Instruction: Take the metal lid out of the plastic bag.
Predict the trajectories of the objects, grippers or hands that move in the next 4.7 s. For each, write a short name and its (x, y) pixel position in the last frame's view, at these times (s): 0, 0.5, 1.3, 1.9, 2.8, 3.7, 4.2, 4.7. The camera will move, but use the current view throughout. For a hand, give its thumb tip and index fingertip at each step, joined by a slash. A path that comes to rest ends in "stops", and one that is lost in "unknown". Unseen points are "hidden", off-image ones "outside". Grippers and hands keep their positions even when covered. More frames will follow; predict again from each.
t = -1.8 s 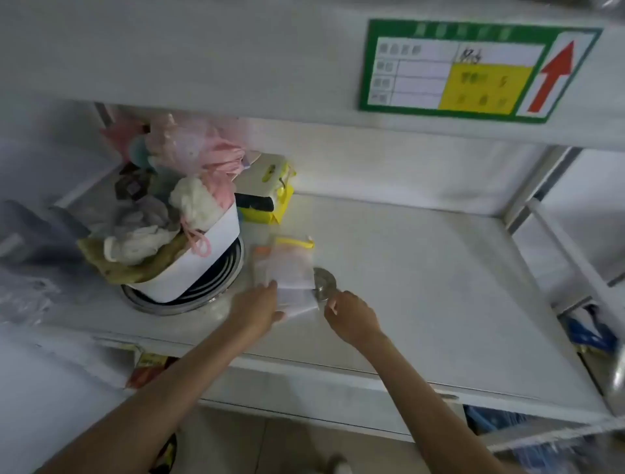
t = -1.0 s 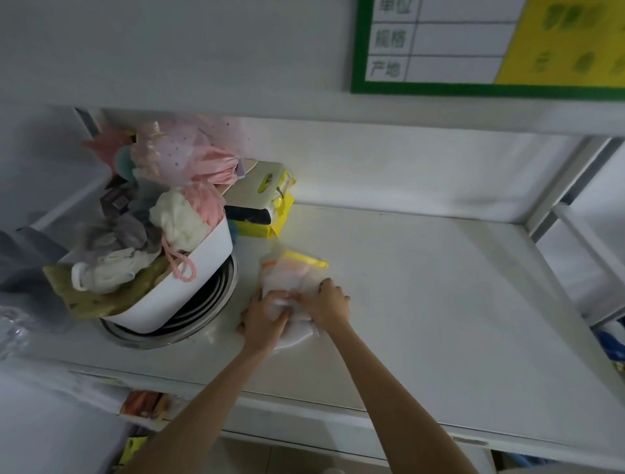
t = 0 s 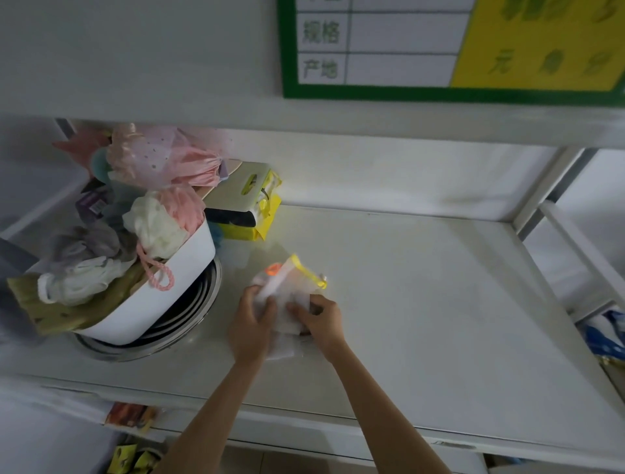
round metal lid: (314, 307) (314, 303) (328, 298) (334, 271) (341, 274) stops
round metal lid: hidden (279, 355) (287, 360) (293, 369) (297, 376) (331, 318) (347, 311) (347, 311)
translucent bag with yellow top: (294, 290) (282, 287) (292, 294) (306, 295) (307, 295) (286, 290) (285, 293) (284, 295)
translucent bag with orange top: (270, 280) (253, 287) (262, 289) (275, 289) (275, 288) (253, 286) (252, 290) (252, 295)
left hand: (272, 296)/(261, 286) (264, 293)/(256, 306) (275, 297)/(266, 299) (283, 303)/(276, 310) (282, 300)/(273, 306) (262, 301)/(255, 306) unknown
right hand: (287, 306)/(300, 318) (294, 299)/(300, 295) (335, 306)/(333, 288) (341, 285)/(344, 268) (312, 365)/(311, 336) (355, 324)/(350, 293) (299, 306)/(302, 292) (301, 318)/(299, 306)

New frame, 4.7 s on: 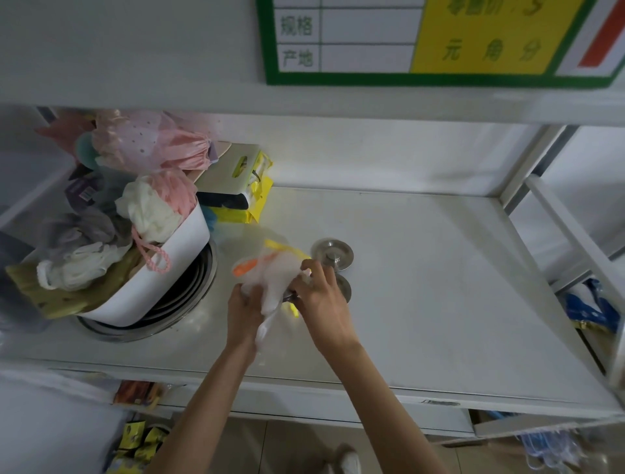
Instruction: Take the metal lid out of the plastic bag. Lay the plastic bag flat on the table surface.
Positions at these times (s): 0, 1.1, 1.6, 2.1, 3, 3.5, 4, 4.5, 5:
round metal lid: (291, 294) (324, 330) (356, 326) stops
translucent bag with yellow top: (279, 274) (282, 289) (340, 285) (398, 266) (427, 258) stops
translucent bag with orange top: (248, 275) (254, 272) (301, 280) (339, 301) (374, 294) (409, 293) (435, 280) (438, 263) (447, 264)
translucent bag with yellow top: hidden hidden hidden hidden hidden hidden (421, 341) (407, 349) (415, 353)
translucent bag with pink top: hidden hidden hidden hidden hidden hidden (426, 318) (413, 322) (414, 331)
left hand: (263, 282)/(262, 284) (262, 287)/(261, 292) (320, 274)/(324, 274) (339, 272)/(352, 281) (369, 270)/(384, 272) (395, 274)/(390, 288) (420, 282)/(417, 290) (402, 291)/(405, 295) (410, 293)/(424, 300)
right hand: (297, 295)/(294, 284) (327, 321)/(323, 328) (361, 282)/(357, 287) (408, 273)/(400, 262) (383, 291)/(382, 281) (440, 284)/(432, 279) (472, 264)/(463, 260) (470, 266)/(453, 245) (421, 306)/(424, 300)

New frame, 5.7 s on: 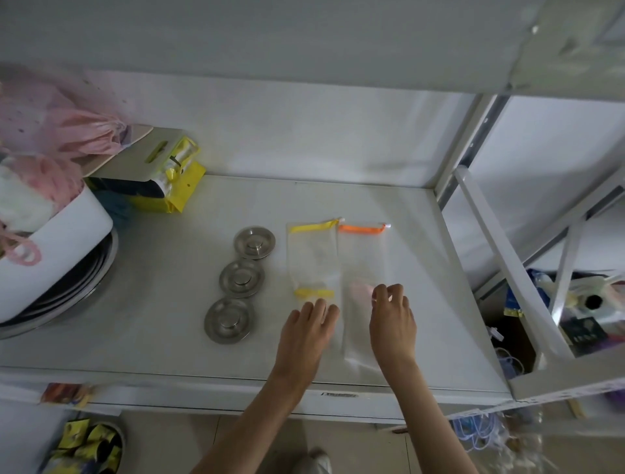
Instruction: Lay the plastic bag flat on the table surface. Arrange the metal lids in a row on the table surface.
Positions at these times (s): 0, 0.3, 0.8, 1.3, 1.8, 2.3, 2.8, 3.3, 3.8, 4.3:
round metal lid: (241, 279) (241, 279) (241, 279) (241, 279) (241, 279) (241, 279) (241, 279) (241, 279) (241, 279) (227, 271)
translucent bag with yellow top: (312, 323) (310, 328) (327, 342) (303, 331) (304, 331) (304, 331) (301, 328) stops
translucent bag with pink top: (363, 324) (373, 327) (380, 326) (375, 329) (370, 334) (370, 334) (375, 329) (370, 324) stops
left hand: (306, 341)/(324, 321) (319, 394)/(331, 358) (304, 365)/(313, 329) (315, 333)/(316, 318) (315, 269)/(319, 254) (301, 269)/(310, 254) (304, 348)/(313, 326) (301, 342)/(311, 325) (248, 306)/(247, 292) (246, 305)/(247, 297)
right hand: (385, 318)/(379, 305) (383, 331)/(377, 314) (371, 341)/(368, 322) (353, 341)/(353, 316) (354, 272)/(353, 257) (355, 270)/(357, 254) (360, 340)/(359, 318) (353, 333)/(354, 311) (266, 262)/(261, 243) (244, 255)/(248, 238)

